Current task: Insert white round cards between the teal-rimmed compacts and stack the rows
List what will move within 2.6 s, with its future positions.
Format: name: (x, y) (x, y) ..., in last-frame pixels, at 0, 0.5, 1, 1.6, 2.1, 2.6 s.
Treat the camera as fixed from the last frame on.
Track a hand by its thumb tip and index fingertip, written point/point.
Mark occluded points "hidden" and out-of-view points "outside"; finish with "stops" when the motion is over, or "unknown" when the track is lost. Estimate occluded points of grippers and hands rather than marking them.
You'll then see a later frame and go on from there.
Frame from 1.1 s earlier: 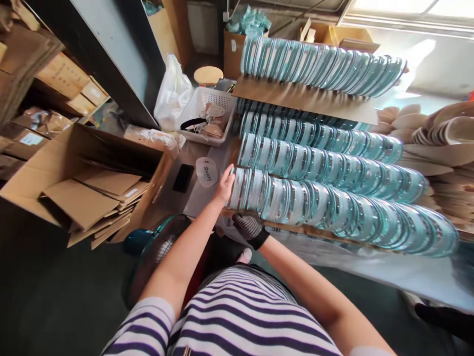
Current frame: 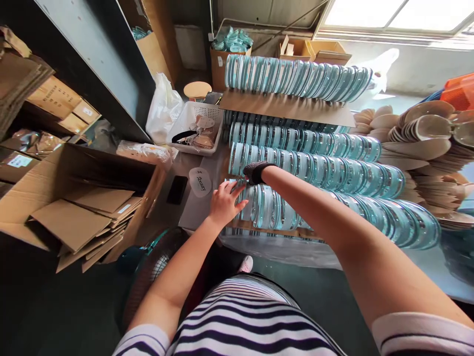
left hand: (245, 200)/(244, 186) (245, 202)/(245, 188) (243, 201)/(242, 187) (244, 199)/(242, 186) (260, 217)/(261, 195) (260, 217)/(259, 196)
right hand: (251, 184)/(249, 180) (250, 185)/(250, 182) (250, 179)/(246, 178) (243, 222)/(237, 220) (270, 186)/(268, 184) (268, 193)/(263, 187)

